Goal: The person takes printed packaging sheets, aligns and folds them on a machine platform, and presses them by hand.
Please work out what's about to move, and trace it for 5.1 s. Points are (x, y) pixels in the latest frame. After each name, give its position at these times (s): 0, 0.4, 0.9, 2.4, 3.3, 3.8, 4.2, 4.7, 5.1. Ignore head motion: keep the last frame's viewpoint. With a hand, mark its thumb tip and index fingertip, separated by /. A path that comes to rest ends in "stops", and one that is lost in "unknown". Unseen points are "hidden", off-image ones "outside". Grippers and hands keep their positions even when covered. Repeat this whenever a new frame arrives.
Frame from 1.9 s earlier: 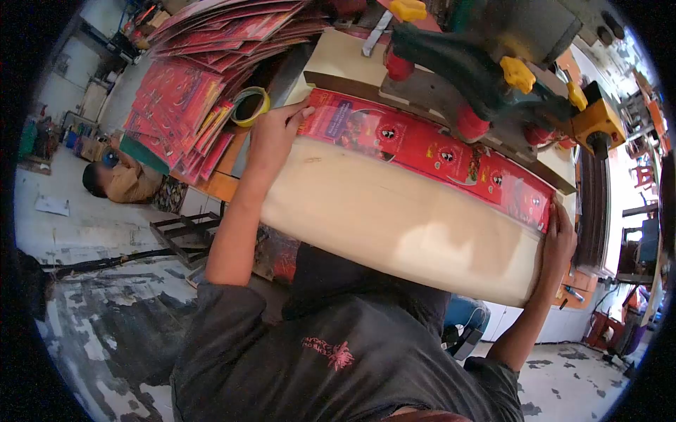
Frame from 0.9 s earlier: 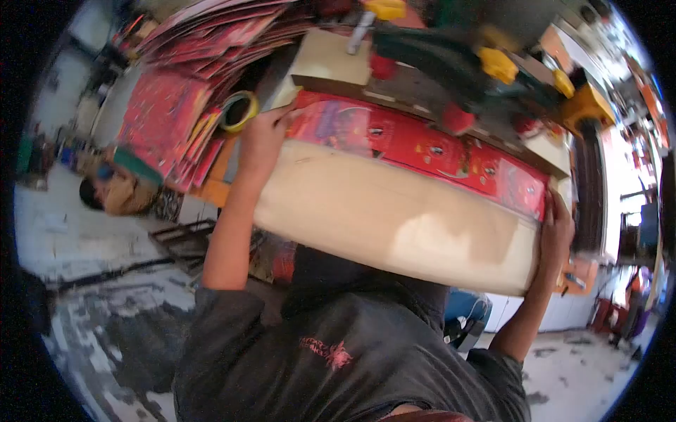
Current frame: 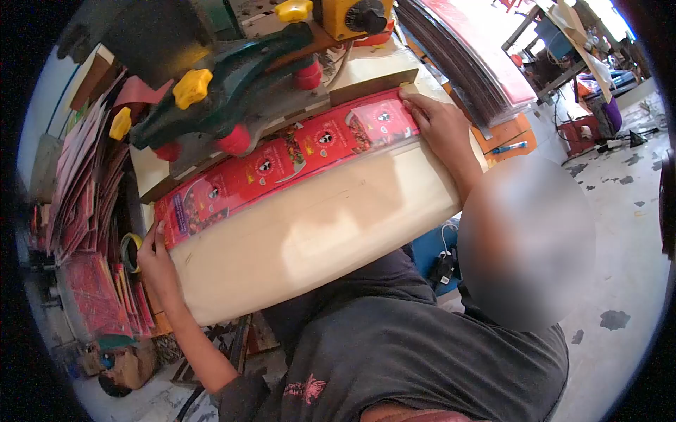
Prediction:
long red printed packaging sheet in clear plastic: (280, 161) (268, 170) (253, 175) (276, 162) stops
right hand: (406, 106)/(405, 97) (411, 110)/(408, 102) (417, 124)/(409, 110) (418, 124)/(413, 112) (418, 122)/(412, 112) (420, 124)/(415, 112) (420, 124)/(414, 112) (417, 121)/(413, 108) (410, 109)/(409, 104)

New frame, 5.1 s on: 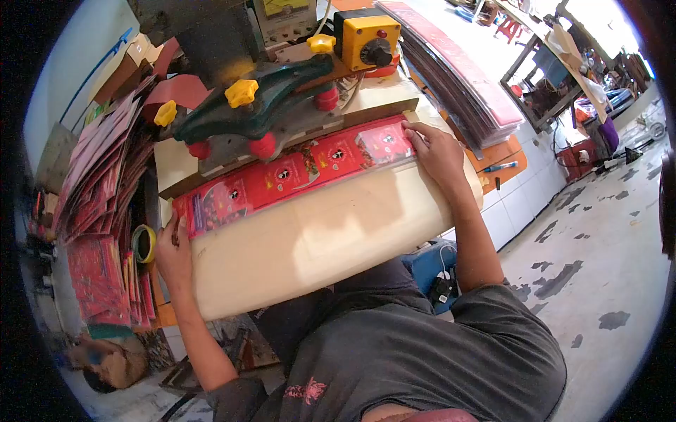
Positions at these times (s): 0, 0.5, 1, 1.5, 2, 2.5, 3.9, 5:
long red printed packaging sheet in clear plastic: (294, 171) (287, 175) (285, 175) (286, 185) (295, 227) (300, 227) stops
left hand: (182, 221)/(174, 214) (181, 223)/(174, 213) (178, 222)/(171, 214) (166, 232)/(165, 229) (177, 278)/(173, 274) (179, 285)/(174, 275) stops
right hand: (410, 132)/(409, 128) (410, 133)/(408, 126) (415, 131)/(411, 117) (420, 131)/(417, 128) (431, 170)/(431, 173) stops

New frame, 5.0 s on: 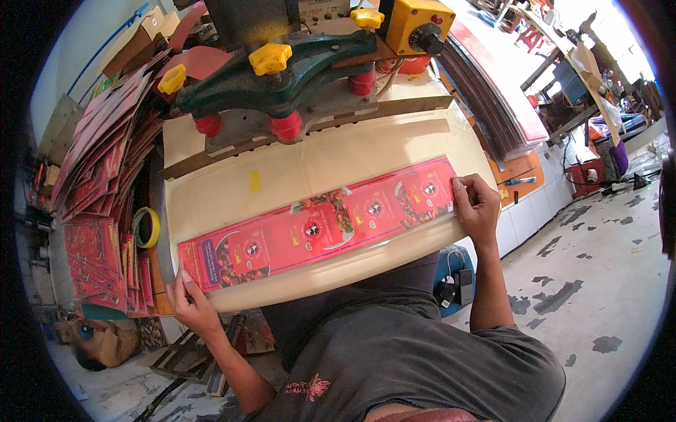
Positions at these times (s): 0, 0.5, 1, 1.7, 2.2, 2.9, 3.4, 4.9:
long red printed packaging sheet in clear plastic: (320, 226) (320, 226) (322, 225) (338, 225) (324, 253) (246, 259) (159, 300) (316, 233)
left hand: (185, 276)/(180, 266) (186, 275)/(181, 268) (185, 275)/(179, 263) (193, 279)/(184, 268) (225, 289)/(202, 269) (210, 297)/(209, 293) (112, 317)/(111, 285) (162, 269)/(163, 267)
right hand: (457, 181)/(457, 185) (457, 182)/(458, 185) (464, 183)/(466, 169) (458, 200)/(449, 203) (423, 222)/(412, 235) (379, 258)/(360, 257) (354, 305)/(332, 274) (463, 169)/(460, 170)

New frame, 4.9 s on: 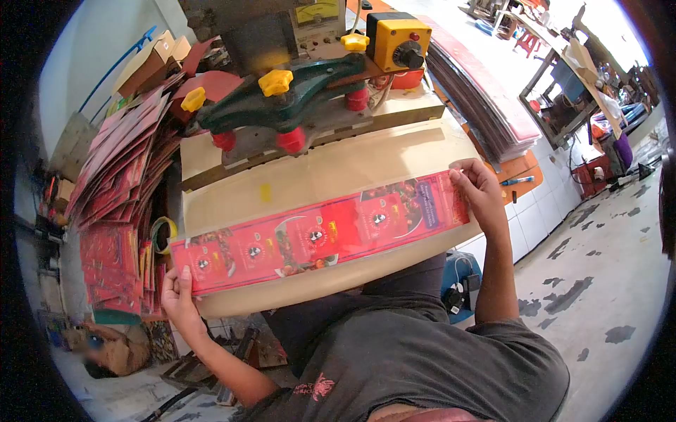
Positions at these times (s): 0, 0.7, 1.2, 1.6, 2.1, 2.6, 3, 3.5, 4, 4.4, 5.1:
long red printed packaging sheet in clear plastic: (322, 233) (322, 211) (319, 183) (315, 175) (315, 175) (303, 182) (298, 181) (315, 177) stops
left hand: (179, 270)/(180, 269) (193, 264)/(185, 260) (198, 220)/(196, 210) (200, 211)/(197, 204) (198, 212)/(195, 206) (198, 214)/(195, 208) (198, 212)/(195, 206) (201, 220)/(198, 216) stops
right hand: (455, 171)/(454, 173) (456, 175)/(455, 171) (438, 154)/(437, 146) (432, 143)/(431, 137) (432, 143)/(431, 135) (433, 142)/(431, 135) (430, 141)/(429, 133) (436, 145)/(435, 138) stops

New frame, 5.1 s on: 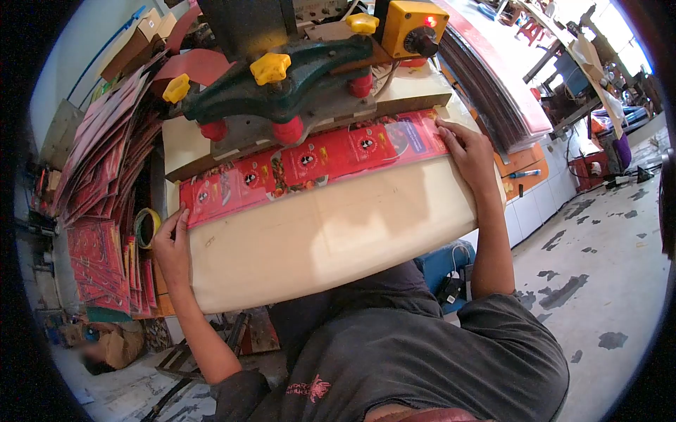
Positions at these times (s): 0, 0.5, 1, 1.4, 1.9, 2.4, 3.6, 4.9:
long red printed packaging sheet in clear plastic: (309, 161) (309, 162) (310, 162) (311, 161) (310, 161) (310, 169) (300, 233) (328, 224)
left hand: (184, 215)/(182, 208) (184, 214)/(181, 208) (184, 214)/(182, 207) (183, 215)/(181, 207) (182, 214)/(179, 207) (175, 218)/(173, 209) (231, 274)/(214, 268) (235, 266)/(238, 259)
right hand: (443, 131)/(441, 123) (443, 131)/(442, 123) (443, 131)/(442, 123) (444, 131)/(444, 122) (445, 132)/(444, 123) (450, 135)/(450, 123) (198, 236)/(179, 215) (208, 255)/(207, 246)

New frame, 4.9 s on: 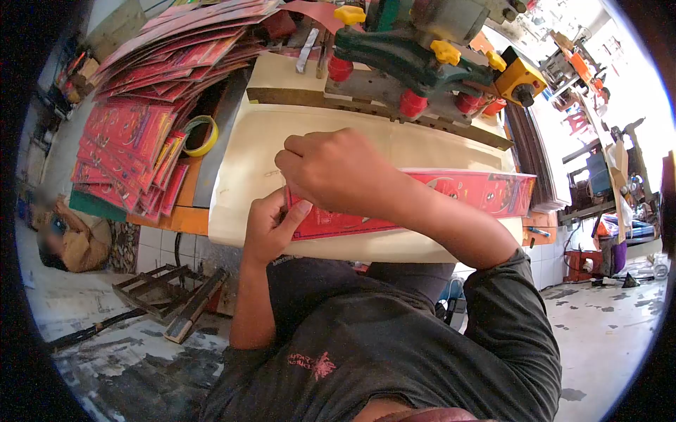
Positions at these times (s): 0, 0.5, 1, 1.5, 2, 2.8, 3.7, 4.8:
long red printed packaging sheet in clear plastic: (423, 194) (420, 196) (435, 202) (433, 201) (426, 202) (368, 210) (348, 218) (313, 208)
thin clear plastic trim strip: hidden hidden hidden hidden hidden (540, 174) (470, 189) (545, 197)
left hand: (308, 202)/(308, 199) (306, 202)/(306, 202) (317, 211)/(311, 215) (314, 211)/(304, 217) (312, 213)/(309, 214) (194, 201)/(201, 189) (170, 215)/(168, 193) (147, 213)/(153, 200)
right hand: (297, 178)/(305, 167) (300, 167)/(301, 156) (304, 182)/(312, 171) (301, 189)/(313, 178) (342, 148)/(340, 156) (540, 186)/(541, 174) (478, 192)/(483, 193) (555, 205)/(545, 211)

